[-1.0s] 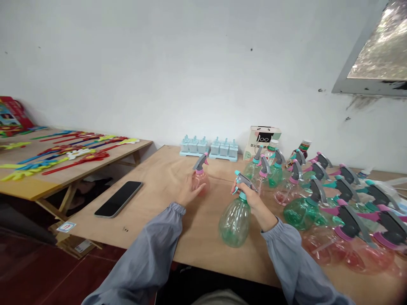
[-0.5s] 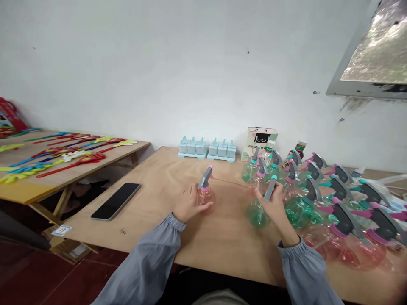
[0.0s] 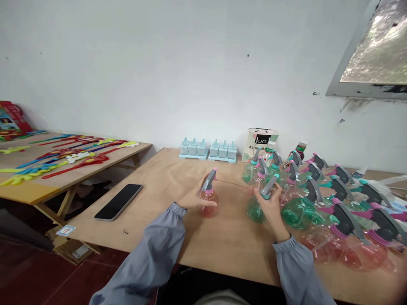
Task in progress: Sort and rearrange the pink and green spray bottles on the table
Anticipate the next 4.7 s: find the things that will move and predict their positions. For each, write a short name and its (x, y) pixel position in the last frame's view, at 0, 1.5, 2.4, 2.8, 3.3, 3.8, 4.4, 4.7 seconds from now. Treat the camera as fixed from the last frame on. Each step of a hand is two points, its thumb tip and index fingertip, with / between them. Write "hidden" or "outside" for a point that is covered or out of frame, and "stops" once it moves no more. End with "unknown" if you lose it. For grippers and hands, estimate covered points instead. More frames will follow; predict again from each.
pink spray bottle: (208, 198) (218, 203) (177, 191) (172, 187) (174, 176) (177, 157) stops
green spray bottle: (259, 204) (259, 204) (256, 205) (253, 205) (241, 199) (233, 201) (225, 210) (225, 213)
left hand: (215, 203)/(214, 174) (222, 188)/(222, 183) (183, 180)/(182, 166) (177, 184)/(164, 176) unknown
right hand: (255, 189)/(271, 182) (258, 190)/(273, 181) (255, 192)/(269, 182) (253, 197)/(271, 187) (235, 209)/(247, 192) (226, 213)/(241, 194) (259, 192)/(267, 185) (257, 187)/(271, 182)

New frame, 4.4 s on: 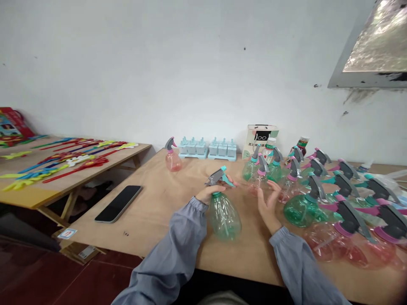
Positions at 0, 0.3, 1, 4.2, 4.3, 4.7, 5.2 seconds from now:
green spray bottle: (223, 210) (223, 214) (221, 215) (163, 165) stops
pink spray bottle: (259, 179) (259, 179) (256, 182) (224, 207) (221, 208) stops
green spray bottle: (250, 169) (250, 169) (250, 169) (251, 168) (251, 169) (252, 188) (250, 194)
left hand: (226, 187)/(228, 182) (228, 188)/(230, 189) (228, 183)/(228, 189) (225, 184)/(227, 187) (224, 184)/(225, 188) (223, 182)/(222, 188) (221, 181)/(223, 183)
right hand: (260, 190)/(267, 183) (258, 185)/(272, 179) (248, 187)/(265, 179) (246, 170)/(259, 164) (246, 173)/(259, 167) (247, 194)/(260, 185) (245, 199)/(262, 190)

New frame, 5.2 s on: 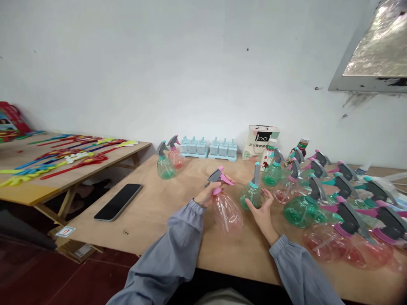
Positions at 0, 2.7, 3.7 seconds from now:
pink spray bottle: (226, 207) (156, 175) (156, 175)
green spray bottle: (252, 194) (223, 209) (223, 208)
pink spray bottle: (330, 237) (323, 242) (254, 191)
right hand: (247, 199)/(264, 190) (307, 243)/(330, 236) (246, 198)/(260, 185)

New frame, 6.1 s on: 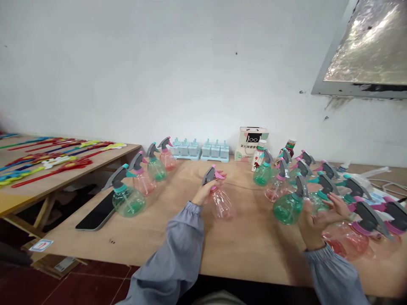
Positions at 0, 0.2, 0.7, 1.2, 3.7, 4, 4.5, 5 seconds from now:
pink spray bottle: (221, 199) (220, 205) (220, 206) (216, 209) (185, 157) (188, 155) stops
green spray bottle: (289, 205) (292, 206) (244, 190) (244, 190) (242, 191) (230, 199) (219, 201) (219, 206)
left hand: (221, 183)/(222, 172) (219, 187)/(225, 175) (223, 185)/(224, 181) (221, 182)/(222, 184) (190, 152)/(191, 151) (239, 198)/(233, 174) (217, 178)/(218, 171) (217, 179)/(215, 182)
right hand: (298, 201)/(322, 195) (288, 206)/(306, 200) (241, 195)/(251, 185) (240, 194)/(251, 184) (236, 199)/(249, 186) (221, 213)/(232, 192) (276, 186)/(288, 182) (267, 186)/(284, 181)

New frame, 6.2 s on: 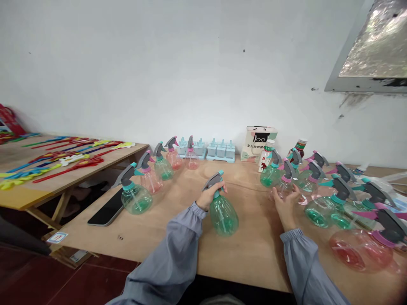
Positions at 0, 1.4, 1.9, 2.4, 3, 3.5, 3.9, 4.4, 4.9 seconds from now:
green spray bottle: (223, 210) (186, 166) stops
pink spray bottle: (284, 186) (260, 191) (234, 200) (229, 207) (226, 214) (225, 211) (213, 202) (174, 186) (173, 184)
green spray bottle: (270, 172) (270, 172) (270, 172) (270, 172) (270, 173) (269, 173) (268, 172) (267, 174) (258, 182)
left hand: (226, 182)/(225, 188) (184, 153)/(168, 150) (246, 201)/(242, 175) (228, 177)/(229, 181) (228, 182)/(228, 186) (225, 184)/(227, 183) (221, 179)/(219, 180) (182, 168)/(178, 166) unknown
right hand: (273, 187)/(293, 183) (254, 194)/(265, 186) (224, 212)/(239, 193) (270, 176)/(282, 173) (260, 178)/(279, 176) (261, 179)/(279, 176) (260, 178)/(278, 176) (257, 181)/(278, 177) (248, 191)/(266, 183)

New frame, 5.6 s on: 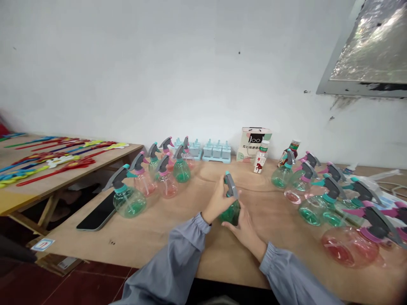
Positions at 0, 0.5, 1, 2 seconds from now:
green spray bottle: (230, 206) (218, 207) (218, 214) (222, 209)
pink spray bottle: (353, 242) (320, 233) (294, 226) (251, 189)
left hand: (241, 194)/(230, 174) (225, 187)/(227, 180) (218, 189)/(222, 184) (214, 188)/(217, 184)

